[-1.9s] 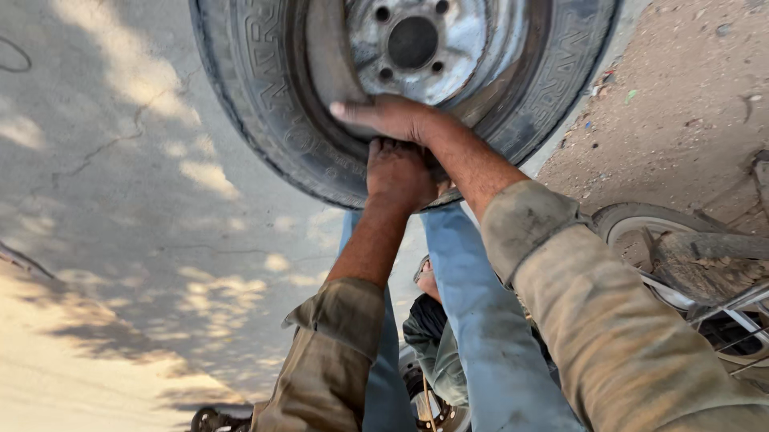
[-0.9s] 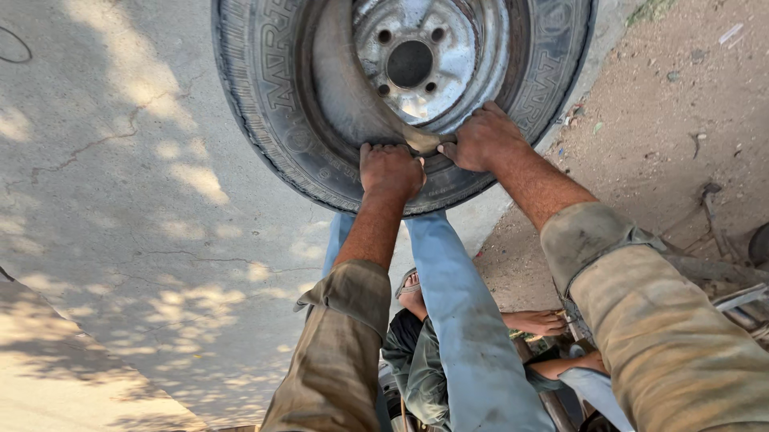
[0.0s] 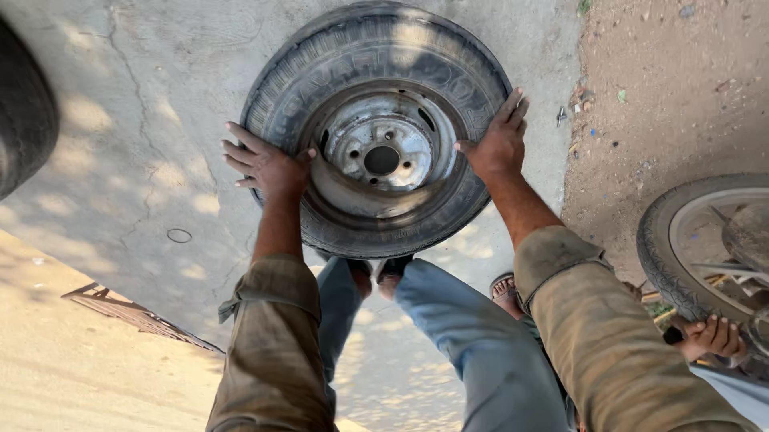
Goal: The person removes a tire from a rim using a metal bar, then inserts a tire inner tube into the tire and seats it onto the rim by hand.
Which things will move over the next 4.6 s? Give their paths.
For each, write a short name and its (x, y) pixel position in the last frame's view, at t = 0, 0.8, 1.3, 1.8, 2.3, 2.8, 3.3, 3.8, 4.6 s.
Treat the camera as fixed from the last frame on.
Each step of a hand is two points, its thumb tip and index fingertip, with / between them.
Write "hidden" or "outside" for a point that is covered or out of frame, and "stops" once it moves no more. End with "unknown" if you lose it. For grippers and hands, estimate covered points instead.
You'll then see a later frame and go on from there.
black MRF tire on steel rim: (380, 142) (387, 183) (384, 167) (385, 170) (386, 168) (384, 166) (385, 163) stops
dark rubber inner tube: (370, 204) (370, 230) (365, 224) (365, 224) (365, 224) (365, 217) stops
left hand: (315, 154)/(227, 129) (341, 120)/(349, 61) (378, 89)/(412, 15) (374, 86)/(409, 38) (368, 73)/(406, 28) (385, 71)/(423, 35) (392, 68)/(434, 41) (392, 73)/(434, 39) (389, 79)/(433, 40)
right hand: (456, 151)/(524, 97) (456, 159)/(513, 120) (417, 154)/(452, 135) (375, 146)/(410, 107) (382, 147)/(405, 105) (378, 118)/(400, 95) (382, 119)/(410, 93) (381, 120)/(406, 94) (383, 112)/(415, 83)

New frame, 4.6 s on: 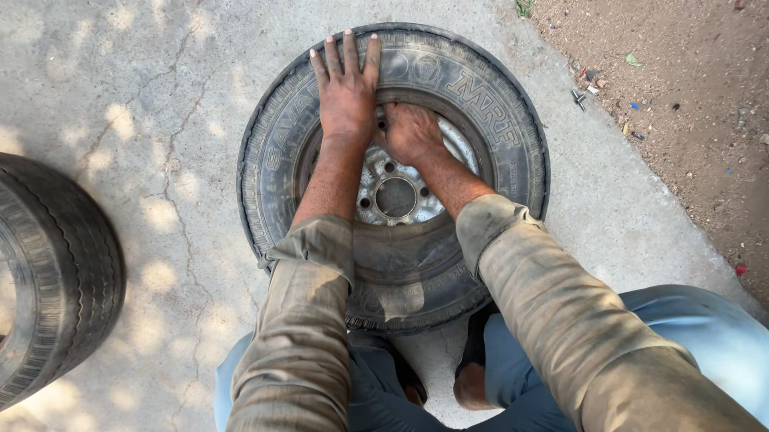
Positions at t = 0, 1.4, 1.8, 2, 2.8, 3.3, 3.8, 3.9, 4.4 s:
left hand: (358, 103)/(370, 38) (354, 110)/(371, 45) (362, 119)/(367, 46) (360, 115)/(367, 43) (361, 99)/(372, 39) (364, 106)/(373, 42) (371, 104)/(372, 44) (369, 101)/(370, 43) (370, 110)/(373, 44)
right hand: (367, 136)/(386, 102) (387, 133)/(393, 127) (370, 130)/(377, 118) (369, 129)/(375, 112) (358, 145)/(377, 115) (359, 149)/(378, 111) (366, 145)/(379, 113) (367, 146)/(379, 114) (362, 144)/(385, 111)

